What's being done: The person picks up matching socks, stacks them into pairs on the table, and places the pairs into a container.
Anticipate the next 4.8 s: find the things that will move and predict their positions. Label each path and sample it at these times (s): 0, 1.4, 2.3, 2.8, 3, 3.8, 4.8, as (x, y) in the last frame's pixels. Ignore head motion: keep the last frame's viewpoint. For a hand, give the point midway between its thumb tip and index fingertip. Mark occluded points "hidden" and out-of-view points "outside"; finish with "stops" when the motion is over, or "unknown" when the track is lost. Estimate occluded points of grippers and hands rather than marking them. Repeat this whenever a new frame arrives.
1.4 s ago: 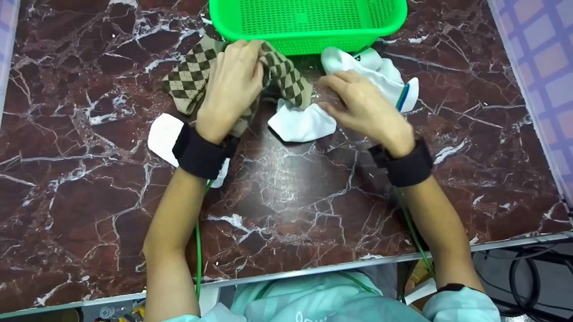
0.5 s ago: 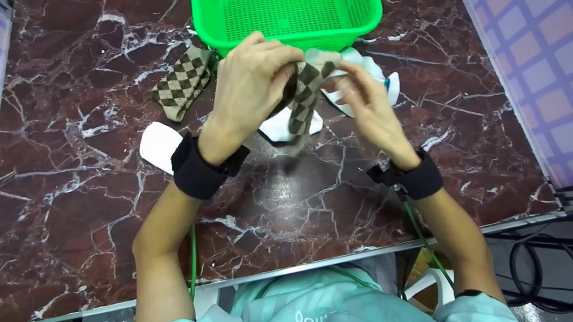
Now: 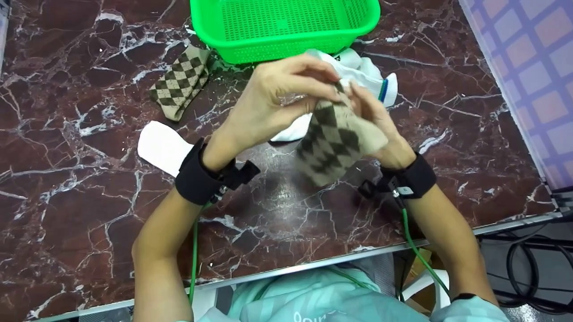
brown argyle sock: (338, 139) (373, 128) (313, 164) (310, 157) (308, 158) (303, 159) (303, 159)
brown argyle sock: (180, 82) (180, 82) (180, 82) (180, 82) (180, 82) (180, 82) (201, 76)
left hand: (329, 95) (268, 140) (249, 144) (245, 138) (243, 140) (235, 114) (189, 53)
right hand: (335, 87) (475, 94) (364, 134) (360, 134) (360, 137) (367, 124) (327, 144)

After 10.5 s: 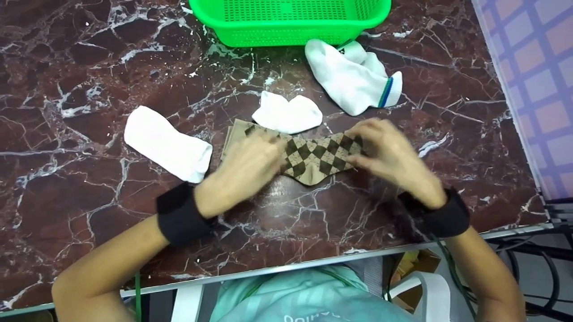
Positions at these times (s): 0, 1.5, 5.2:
brown argyle sock: (309, 156) (305, 161) outside
left hand: (278, 149) (232, 132) outside
right hand: (346, 144) (365, 151) (336, 23)

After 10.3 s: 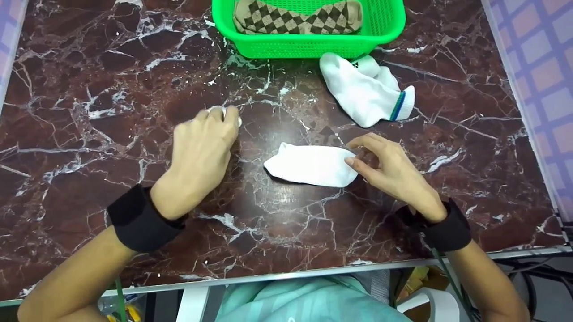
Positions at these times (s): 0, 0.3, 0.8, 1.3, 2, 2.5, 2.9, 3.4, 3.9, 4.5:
white ankle sock: (224, 115) (274, 123) (319, 134) (308, 139) (322, 153) (319, 162) (319, 161) (318, 165) (317, 172) (318, 140)
left hand: (220, 121) (258, 109) (287, 116) (261, 113) (277, 144) (280, 148) (280, 146) (284, 152) (284, 161) (283, 123)
right hand: (345, 152) (337, 149) (324, 137) (354, 148) (358, 154) (349, 161) (350, 147) (344, 153) (339, 168) (345, 141)

